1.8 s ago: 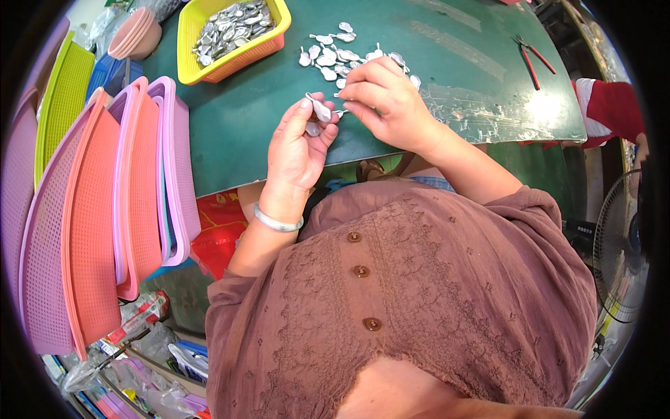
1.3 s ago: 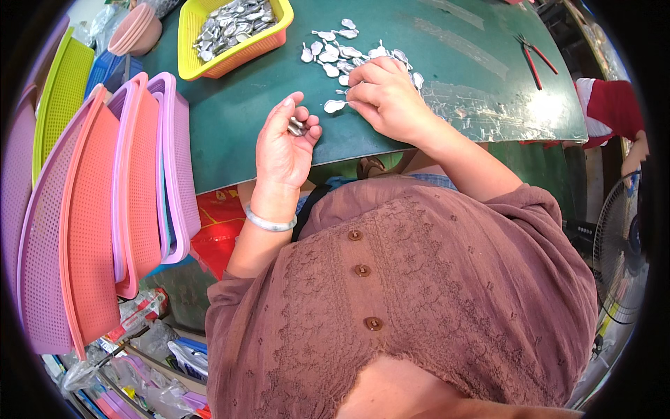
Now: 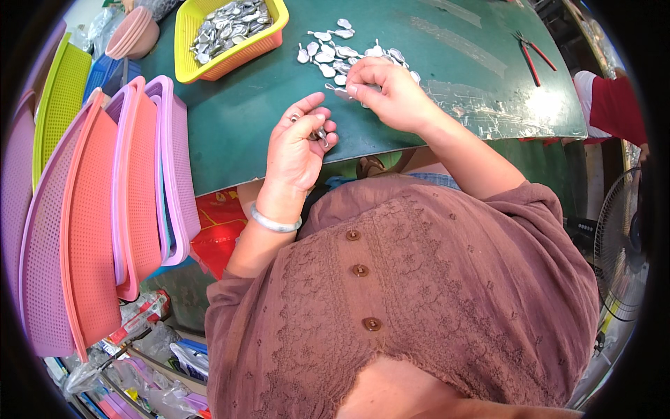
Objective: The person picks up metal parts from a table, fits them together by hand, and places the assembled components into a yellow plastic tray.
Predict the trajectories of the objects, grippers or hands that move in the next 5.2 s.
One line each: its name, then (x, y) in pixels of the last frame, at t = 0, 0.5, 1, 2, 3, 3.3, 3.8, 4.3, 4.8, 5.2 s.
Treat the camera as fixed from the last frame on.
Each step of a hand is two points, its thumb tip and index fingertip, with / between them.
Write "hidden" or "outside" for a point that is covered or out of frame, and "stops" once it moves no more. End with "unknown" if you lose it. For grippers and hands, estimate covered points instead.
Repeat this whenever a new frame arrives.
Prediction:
handful of silver metal parts: (315, 133) (324, 120) (321, 127) (333, 135) (333, 135) (334, 136) (323, 129) (325, 125) (327, 124) (320, 121)
silver teardrop metal part: (341, 92) (332, 103) hidden hidden hidden hidden hidden hidden hidden hidden
silver teardrop metal part: hidden (367, 100) (366, 102) (354, 100) (353, 100) (353, 99) (330, 115) hidden hidden hidden
silver teardrop metal part: hidden hidden (343, 80) (343, 80) (343, 80) (343, 80) (343, 80) (338, 83) (338, 99) (319, 108)
left hand: (319, 113)/(321, 99) (321, 95)/(326, 94) (324, 105)/(327, 94) (343, 107)/(345, 106) (337, 106)/(347, 110) (337, 106)/(344, 111) (319, 103)/(322, 105) (321, 97)/(326, 91) (318, 95)/(330, 92) (305, 98)/(318, 99)
right hand: (351, 91)/(351, 90) (362, 92)/(358, 88) (379, 99)/(375, 92) (370, 106)/(368, 92) (367, 102)/(364, 100) (365, 97)/(359, 103) (356, 86)/(356, 77) (348, 81)/(352, 81) (365, 78)/(367, 79) (375, 93)/(377, 88)

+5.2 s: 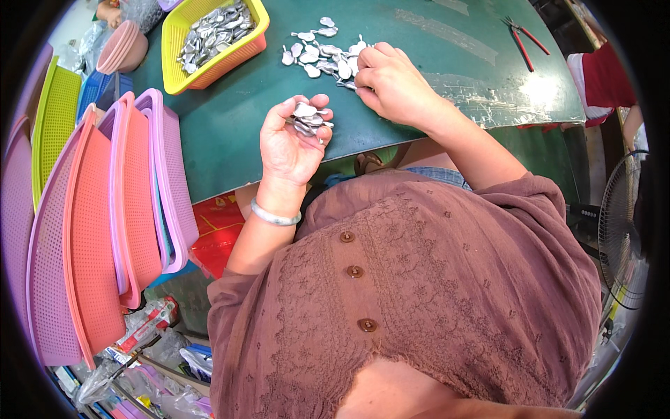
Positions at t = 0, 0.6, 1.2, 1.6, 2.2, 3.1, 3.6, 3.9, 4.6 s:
handful of silver metal parts: (308, 123) (326, 123) (318, 120) (324, 117) (299, 104) hidden hidden hidden hidden
silver teardrop metal part: (352, 86) (339, 102) hidden hidden hidden hidden hidden hidden hidden
silver teardrop metal part: hidden hidden hidden (333, 82) (308, 74) hidden hidden hidden hidden
silver teardrop metal part: hidden hidden hidden hidden hidden (378, 88) (359, 100) (339, 119) hidden
silver teardrop metal part: hidden hidden hidden hidden hidden hidden (387, 92) (387, 92) (362, 105)
left hand: (291, 101)/(304, 101) (321, 94)/(326, 95) (311, 96)/(316, 90) (318, 86)/(323, 84) (284, 72)/(294, 70) (340, 100)/(343, 92) (342, 92)/(353, 92) (339, 99)/(346, 95) (350, 95)/(359, 95)
right hand: (363, 90)/(364, 84) (356, 79)/(357, 79) (350, 69)/(353, 61) (344, 76)/(347, 83) (370, 55)/(365, 56) (386, 81)/(386, 80) (389, 81)/(385, 80) (401, 98)/(398, 86) (381, 86)/(381, 83)

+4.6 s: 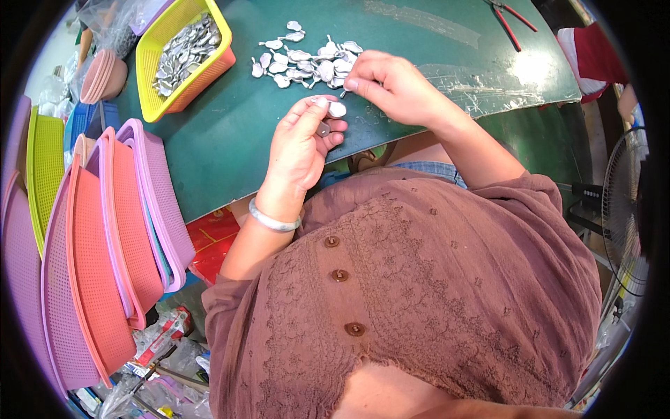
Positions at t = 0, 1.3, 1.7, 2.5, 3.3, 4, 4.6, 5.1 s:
handful of silver metal parts: (322, 129) (316, 129) (316, 125) (306, 129) (303, 131) (309, 130) (309, 133) (311, 135)
silver teardrop metal part: hidden (326, 71) (324, 72) (308, 95) hidden hidden hidden hidden
silver teardrop metal part: hidden hidden hidden hidden (326, 67) (305, 103) hidden hidden
silver teardrop metal part: hidden hidden hidden hidden hidden (345, 79) (338, 83) (318, 101)
left hand: (321, 101)/(331, 100) (313, 102)/(325, 98) (310, 101)/(322, 99) (296, 97)/(306, 88) (296, 101)/(303, 97) (302, 106)/(308, 90) (298, 96)/(310, 98) (308, 104)/(315, 90)
right hand: (353, 88)/(354, 84) (355, 74)/(358, 69) (334, 82)/(336, 73) (327, 96)/(321, 87) (333, 66)/(335, 63) (364, 68)/(355, 61) (359, 75)/(358, 71) (358, 85)/(348, 75)

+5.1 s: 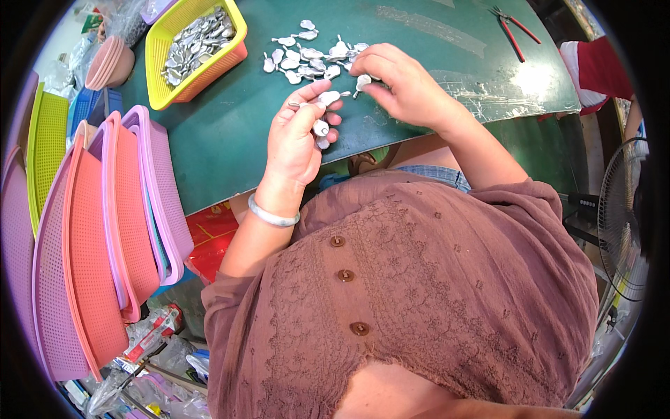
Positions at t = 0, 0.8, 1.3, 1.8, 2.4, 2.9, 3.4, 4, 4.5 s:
handful of silver metal parts: (320, 132) (317, 129) (325, 127) (320, 126) (319, 119) (319, 123) (327, 125) (321, 118) (322, 124)
silver teardrop metal part: (362, 82) (360, 83) (334, 106) hidden hidden hidden hidden hidden hidden
silver teardrop metal part: hidden (352, 69) (352, 69) (346, 66) (315, 105) hidden hidden hidden hidden
silver teardrop metal part: hidden hidden hidden hidden (362, 59) (363, 58) (360, 62) (333, 89) hidden
left hand: (320, 101)/(327, 88) (318, 101)/(314, 92) (319, 92)/(329, 94) (318, 94)/(324, 87) (306, 87)/(314, 93) (316, 96)/(321, 88) (327, 90)/(333, 83) (313, 85)/(326, 78) (317, 90)/(323, 88)
right hand: (369, 86)/(360, 76) (366, 79)/(366, 73) (362, 69)/(362, 60) (357, 71)/(359, 69) (371, 55)/(370, 51) (366, 64)/(371, 55) (368, 57)/(368, 61) (370, 76)/(366, 70) (384, 75)/(393, 65)

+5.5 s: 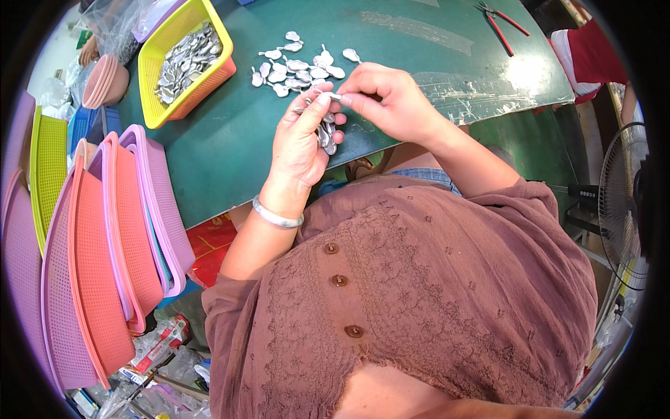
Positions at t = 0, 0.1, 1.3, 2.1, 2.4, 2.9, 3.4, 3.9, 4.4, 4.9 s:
handful of silver metal parts: (326, 132) (326, 131) (328, 131) (318, 130) (314, 133) (204, 83) hidden hidden hidden hidden
handful of silver metal parts: hidden hidden hidden hidden hidden hidden hidden (303, 104) (289, 128) (294, 135)
silver teardrop metal part: (332, 95) (333, 101) (337, 109) hidden hidden hidden hidden hidden hidden hidden
silver teardrop metal part: (351, 54) (351, 54) (351, 54) (328, 89) (323, 99) hidden hidden hidden hidden hidden
left hand: (324, 95)/(329, 88) (320, 96)/(328, 88) (324, 98)/(330, 98) (309, 97)/(318, 89) (305, 99)/(314, 92) (186, 62)/(192, 59) (239, 69)/(238, 62) (287, 101)/(293, 95) (277, 114)/(285, 103) (290, 106)/(294, 102)
right hand: (348, 100)/(343, 97) (353, 99)/(347, 95) (351, 85)/(349, 83) (352, 90)/(353, 83) (347, 101)/(345, 85) (355, 83)/(352, 67) (340, 77)/(338, 66) (325, 108)/(317, 99) (327, 83)/(320, 74) (312, 97)/(315, 104)

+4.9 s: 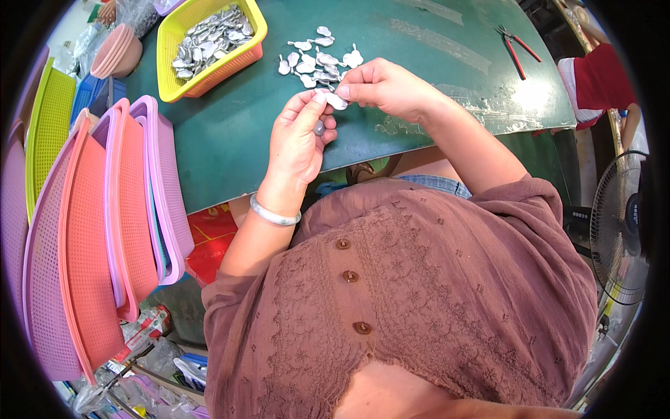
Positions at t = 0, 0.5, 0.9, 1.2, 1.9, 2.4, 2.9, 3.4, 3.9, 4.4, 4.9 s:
silver teardrop metal part: (335, 101) (361, 117) (352, 124) hidden hidden hidden hidden hidden hidden hidden hidden
silver teardrop metal part: hidden hidden (350, 80) (350, 80) (350, 80) (340, 90) (325, 107) hidden hidden hidden hidden
silver teardrop metal part: hidden hidden hidden hidden (349, 60) (349, 60) (349, 60) (339, 70) (327, 99) hidden hidden
silver teardrop metal part: hidden hidden hidden hidden (356, 56) (356, 56) (356, 56) (356, 56) (356, 56) (355, 52) (337, 90)
left hand: (318, 98)/(323, 95) (331, 103)/(325, 96) (360, 124)/(348, 121) (339, 110)/(336, 110) (329, 112)/(337, 95) (320, 96)/(332, 96) (316, 98)/(323, 95) (316, 98)/(326, 95) (310, 96)/(325, 87) (322, 103)/(325, 94) (313, 88)/(325, 85)
right hand: (340, 92)/(340, 100) (345, 81)/(346, 72) (354, 65)/(353, 65) (356, 68)/(353, 71) (361, 89)/(368, 81) (363, 93)/(363, 89) (367, 73)/(368, 64) (362, 77)/(364, 73) (363, 90)/(355, 78) (358, 59)/(367, 54) (345, 81)/(345, 92)

